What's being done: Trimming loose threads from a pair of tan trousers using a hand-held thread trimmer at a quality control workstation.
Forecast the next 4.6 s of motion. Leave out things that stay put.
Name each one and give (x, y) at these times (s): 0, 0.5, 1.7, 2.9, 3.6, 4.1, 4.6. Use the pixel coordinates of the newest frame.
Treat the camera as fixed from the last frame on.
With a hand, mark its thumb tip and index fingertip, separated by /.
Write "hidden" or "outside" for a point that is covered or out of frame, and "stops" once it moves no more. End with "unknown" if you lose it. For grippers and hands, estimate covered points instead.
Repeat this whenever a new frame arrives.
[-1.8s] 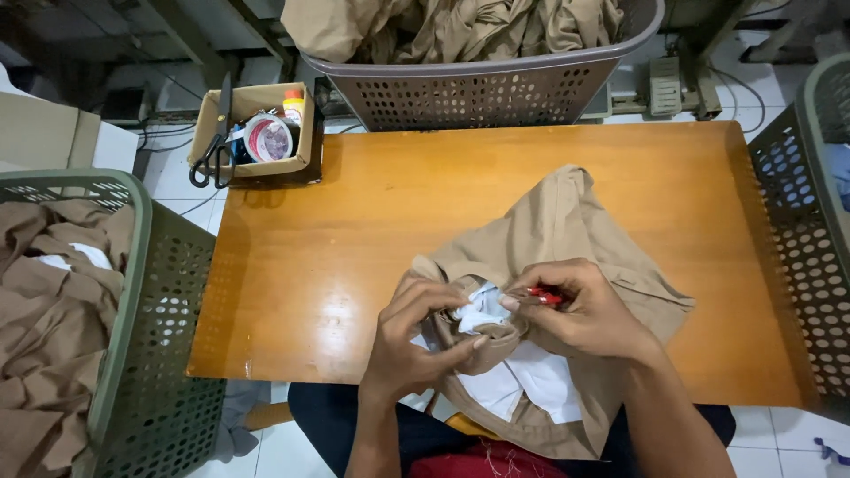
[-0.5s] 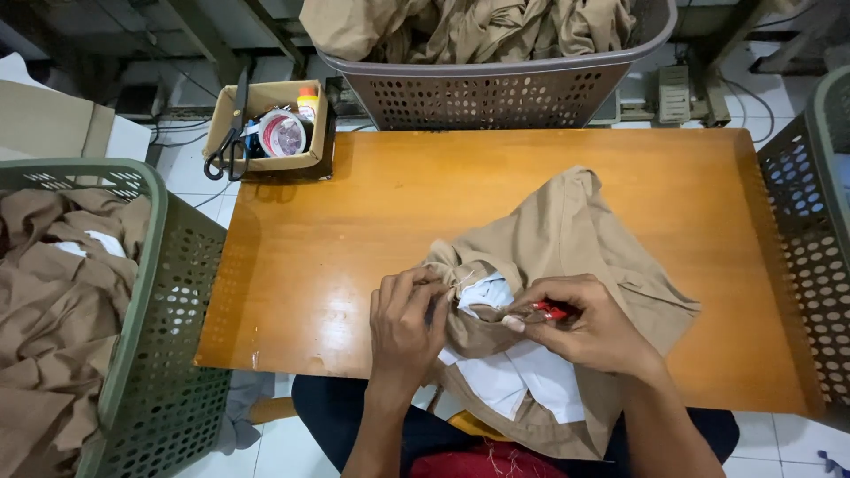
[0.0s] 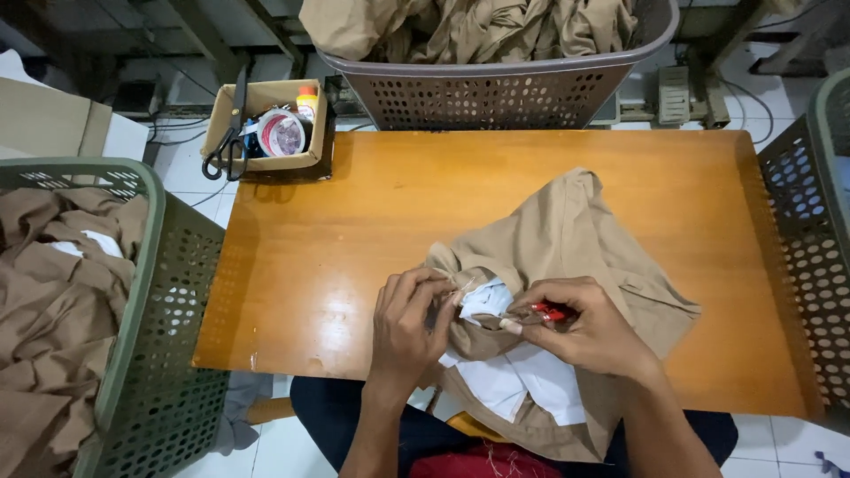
red thread snips: (545, 312) (543, 312) (531, 300) (543, 283) (522, 290) stops
left hand: (460, 294)/(454, 290) (463, 285)/(459, 285) (458, 424)/(413, 439) (488, 291)/(480, 288) (486, 290)/(481, 293) stops
right hand: (510, 326)/(508, 317) (508, 326)/(507, 319) (504, 305)/(496, 299) (542, 280)/(524, 254) (522, 291)/(518, 271) stops

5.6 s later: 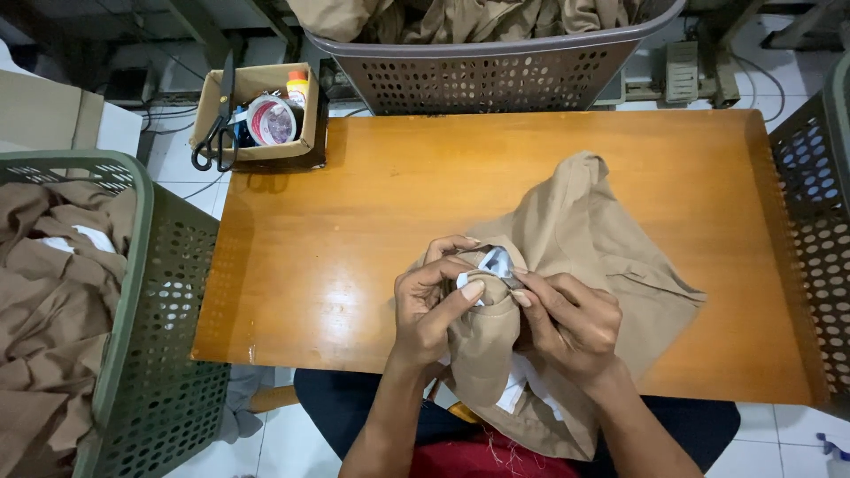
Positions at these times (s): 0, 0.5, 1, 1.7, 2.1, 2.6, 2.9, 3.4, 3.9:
red thread snips: (518, 284) (522, 284) (524, 282) (542, 285) (551, 280) (554, 287) (525, 283) stops
left hand: (483, 286)/(482, 290) (490, 288)/(479, 293) (499, 293)/(486, 295) (491, 276)/(489, 277) stops
right hand: (521, 283)/(515, 275) (530, 283)/(523, 268) (523, 284)/(512, 265) (513, 272)/(511, 277) (519, 265)/(518, 272) (534, 278)/(529, 254) (522, 281)/(518, 262) (525, 280)/(518, 267) (526, 278)/(515, 270)

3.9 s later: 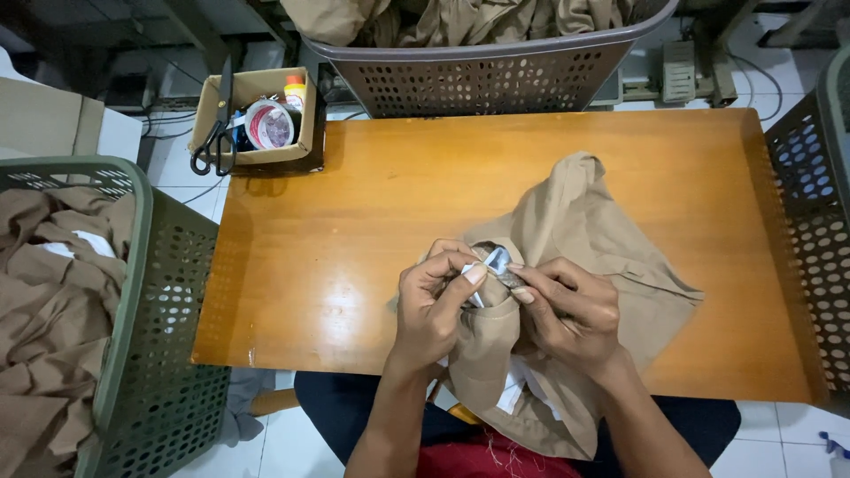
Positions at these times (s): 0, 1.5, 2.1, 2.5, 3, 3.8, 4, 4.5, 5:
tan trousers: (551, 279) (552, 282) (540, 291) (540, 291) (526, 296) (524, 292) (525, 289) (504, 279) (494, 176)
red thread snips: (518, 283) (555, 385) (537, 282) (540, 283) (524, 249) (574, 210) (567, 211) (616, 267) (534, 366)
left hand: (484, 272)/(483, 289) (462, 272)/(468, 264) (471, 334)/(474, 317) (454, 294)/(443, 308) (414, 263)/(413, 267) (417, 273)/(420, 242) (396, 251)/(390, 231) (337, 302)/(397, 227) (420, 153)/(418, 174)
right hand: (520, 279)/(510, 271) (531, 401)/(513, 396) (499, 274)/(491, 259) (499, 269)/(496, 272) (521, 246)/(513, 222) (558, 221)/(561, 193) (568, 210)/(552, 195) (572, 250)/(570, 243) (501, 342)/(520, 322)

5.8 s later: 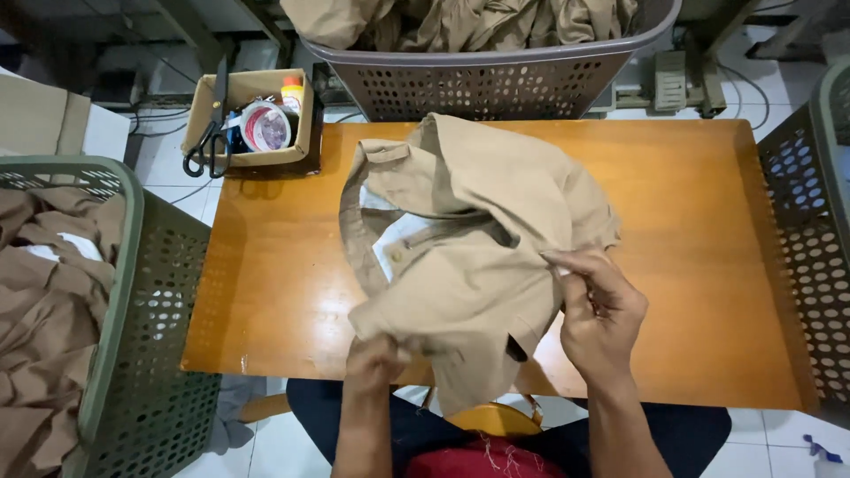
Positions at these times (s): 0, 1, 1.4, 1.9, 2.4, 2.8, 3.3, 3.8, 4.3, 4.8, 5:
tan trousers: (478, 246) (467, 250) (462, 249) (458, 248) stops
red thread snips: hidden hidden hidden (583, 285) (569, 281) (560, 275) (553, 362) (545, 359) (541, 360) (543, 327) (506, 293)
left hand: (379, 321)/(390, 323) (407, 308)/(390, 271) (365, 301)/(356, 275) (346, 299)/(342, 279) (344, 291)/(344, 271) (343, 289)/(341, 277) (339, 272)/(330, 293) (335, 270)/(328, 307) (332, 270)/(324, 293) (348, 279)/(333, 310) (347, 291)/(356, 263)
right hand: (558, 259)/(545, 255) (609, 273)/(600, 275) (546, 273)/(561, 245) (556, 255)/(551, 255) (533, 252)/(538, 235) (536, 251)/(531, 246) (521, 373)/(518, 374) (509, 360)/(517, 296) (506, 360)/(525, 294) (496, 303)/(514, 282) (473, 267)/(490, 243)

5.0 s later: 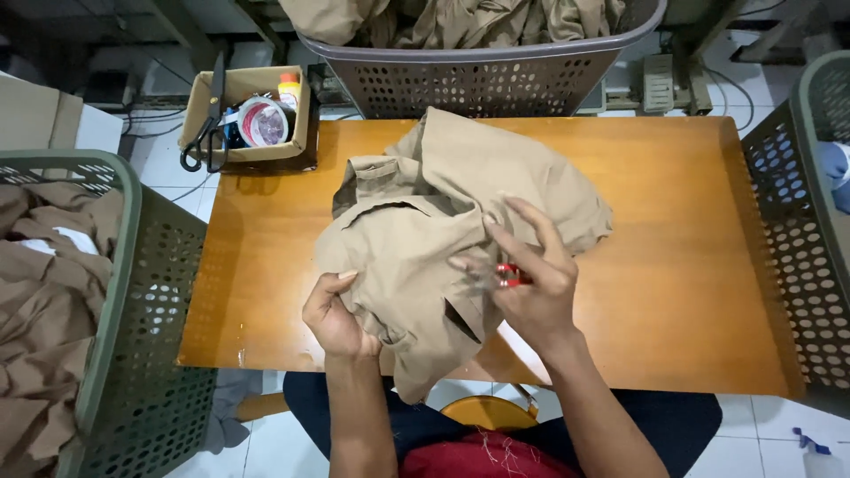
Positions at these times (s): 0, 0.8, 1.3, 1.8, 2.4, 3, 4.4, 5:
tan trousers: (449, 239) (463, 243) (469, 256) (475, 268) (547, 234) (482, 195) (475, 221) (475, 221)
red thread snips: (502, 276) (565, 297) (513, 334) (582, 344) (818, 220) (600, 133) (533, 278) (553, 264)
left hand: (344, 285)/(353, 257) (438, 345)/(438, 295) (469, 341)/(477, 331) (409, 285)/(405, 276) (450, 329)/(451, 274) (384, 265)/(383, 298) (427, 254)/(401, 209) (442, 264)/(410, 193)
right hand: (470, 253)/(486, 228) (504, 308)/(518, 246) (503, 324)/(496, 283) (551, 313)/(544, 309) (806, 172)/(784, 198) (550, 101)/(558, 74) (512, 239)/(509, 244) (540, 222)/(539, 235)

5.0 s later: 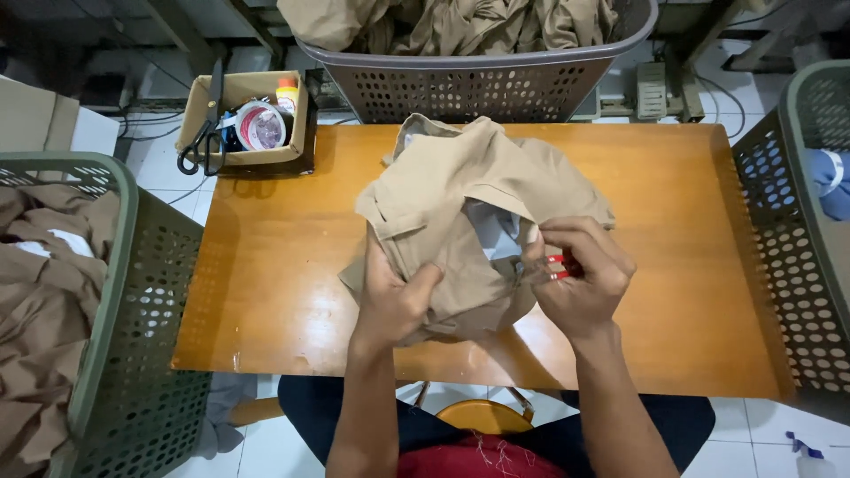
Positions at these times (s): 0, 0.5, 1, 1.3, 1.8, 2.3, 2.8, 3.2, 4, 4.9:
tan trousers: (471, 226) (462, 225) (458, 227) (460, 231) (456, 213) (462, 215) (464, 214) (459, 208) (460, 199) (453, 162)
red thread snips: (549, 268) (487, 223) (498, 249) (541, 274) (584, 299) (582, 308) (582, 308) (582, 308) hidden (583, 297)
left hand: (439, 268)/(408, 198) (438, 274)/(406, 222) (458, 276)/(459, 234) (368, 253)/(382, 216) (368, 227)/(378, 185) (394, 225)/(395, 189) (387, 205)/(383, 175) (377, 195)/(370, 171) (426, 266)/(410, 323) (339, 56)/(397, 57)
right hand: (535, 226)/(534, 240) (460, 212)/(468, 181) (459, 234)/(466, 227) (589, 237)/(592, 225) (572, 294)/(598, 283) (435, 274)/(442, 267) (485, 328)/(506, 349) (451, 261)/(460, 248) (448, 157)/(472, 162) (580, 300)/(580, 298)

